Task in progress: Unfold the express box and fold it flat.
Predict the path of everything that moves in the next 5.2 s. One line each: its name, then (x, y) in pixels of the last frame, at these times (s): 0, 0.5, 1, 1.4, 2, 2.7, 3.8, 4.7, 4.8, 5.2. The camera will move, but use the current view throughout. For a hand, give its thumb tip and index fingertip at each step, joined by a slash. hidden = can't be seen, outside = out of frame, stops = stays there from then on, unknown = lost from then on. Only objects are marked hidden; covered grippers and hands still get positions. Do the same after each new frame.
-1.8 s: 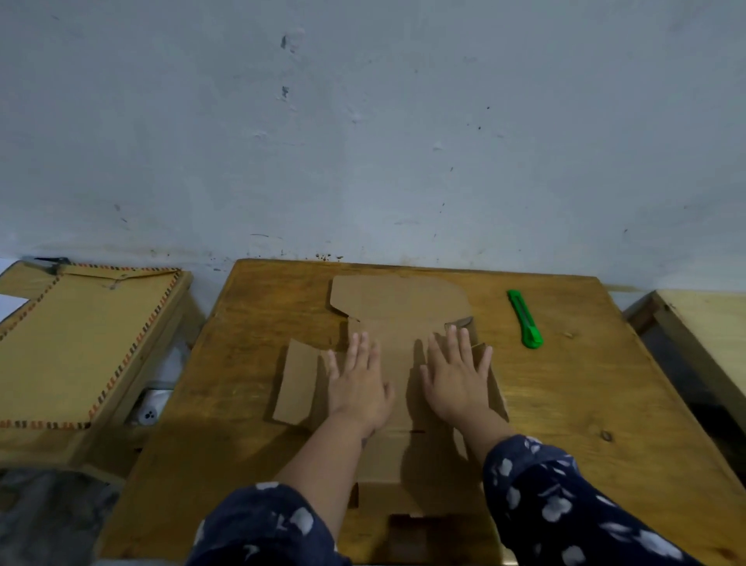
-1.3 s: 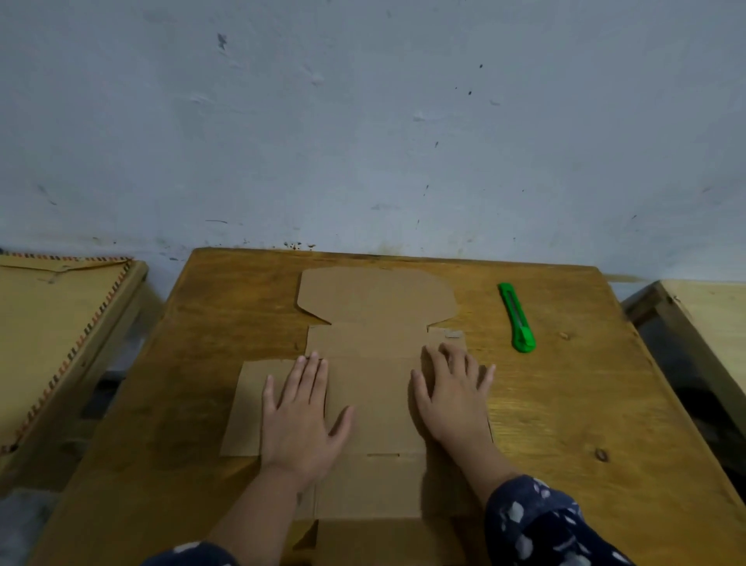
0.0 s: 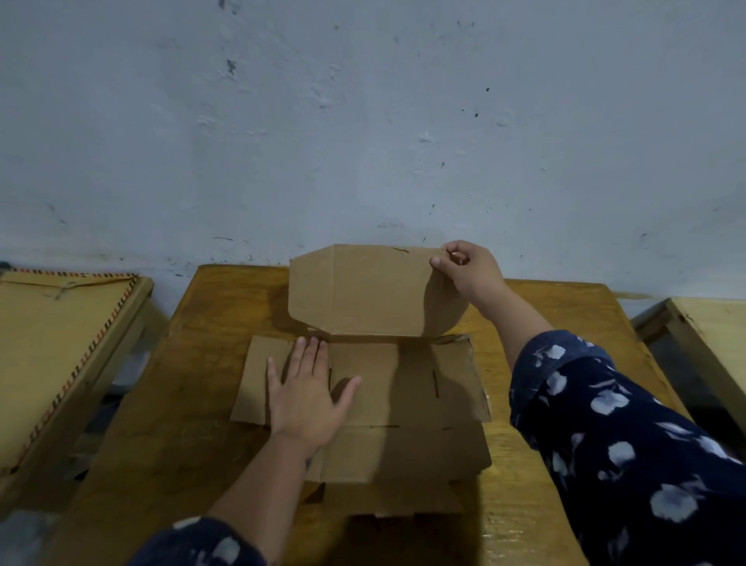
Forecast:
brown cardboard express box: (379, 379) (372, 411) (364, 430) (375, 423) (382, 418) (377, 413) (362, 408) stops
left hand: (358, 372)/(320, 335) (335, 476)/(279, 401) (289, 405)/(270, 355) (351, 422)/(347, 375) (340, 430)/(345, 384) (344, 429)/(343, 381) (345, 428)/(344, 380) (344, 425)/(340, 376) (324, 411)/(308, 365) (274, 408)/(234, 383)
right hand: (432, 253)/(437, 255) (445, 307)/(453, 302) (455, 431)/(444, 425) (470, 466)/(447, 442) (468, 466)/(478, 420) (430, 449)/(491, 406) (375, 370)/(399, 332) (394, 393)/(403, 354) stops

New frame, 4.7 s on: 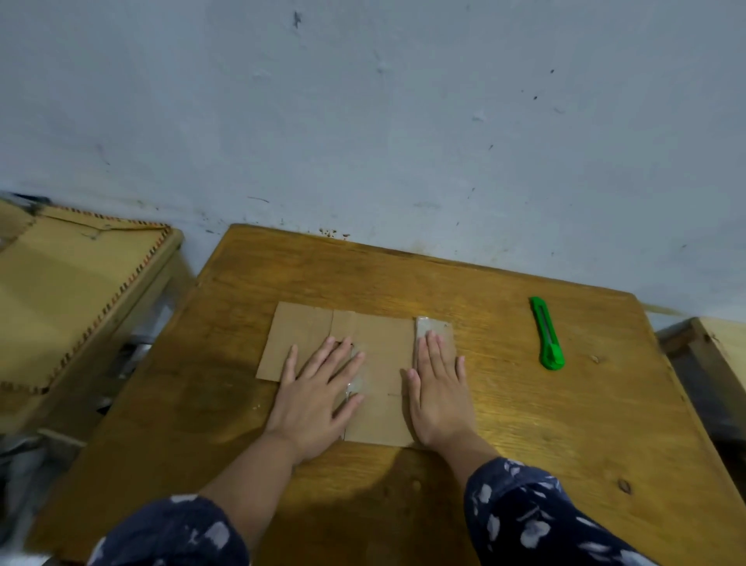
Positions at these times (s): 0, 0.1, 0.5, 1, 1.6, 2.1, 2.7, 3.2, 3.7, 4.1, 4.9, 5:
brown cardboard express box: (382, 377) (383, 376) (378, 379) (389, 386) (399, 372) (412, 375) (416, 373) (405, 369) (410, 370) (411, 370) (412, 379) (411, 389)
left hand: (363, 390)/(362, 344) (344, 374)/(333, 329) (296, 366)/(259, 337) (309, 369)/(295, 338) (373, 330)/(365, 300) (438, 368)/(423, 331) (419, 371)/(413, 334) (334, 324)/(336, 302) (389, 341)/(384, 309) (392, 344)/(385, 309) (385, 345)/(375, 319) (382, 353)/(377, 327)
right hand: (415, 366)/(425, 332) (413, 367)/(424, 332) (409, 365)/(427, 331) (431, 364)/(438, 330) (444, 353)/(451, 322) (454, 355)/(459, 325) (434, 363)/(440, 329) (427, 362)/(437, 328) (424, 362)/(435, 328) (419, 363)/(433, 332) (442, 367)/(460, 344) (442, 376)/(459, 350)

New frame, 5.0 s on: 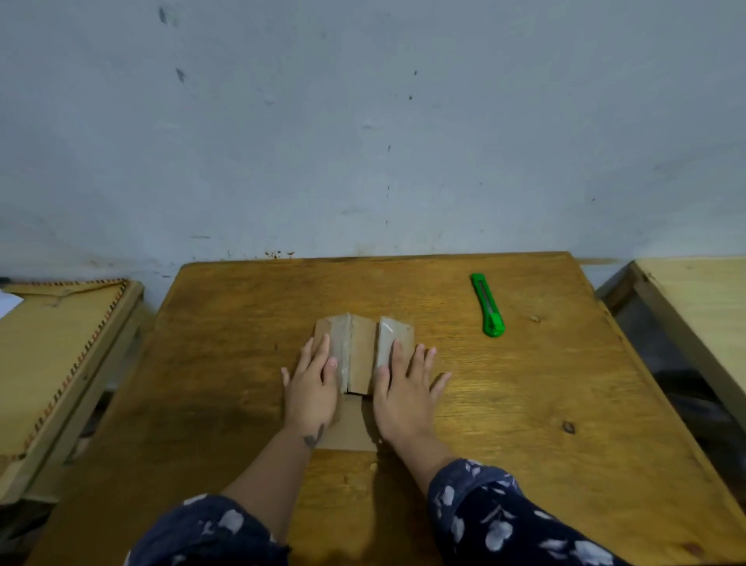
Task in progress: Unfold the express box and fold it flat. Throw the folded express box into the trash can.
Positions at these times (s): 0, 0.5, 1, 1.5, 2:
brown cardboard express box: (361, 382) (392, 508) outside outside outside
left hand: (328, 354)/(323, 332) (355, 474)/(349, 424) outside outside outside
right hand: (385, 363)/(401, 337) (429, 495)/(451, 440) outside outside outside

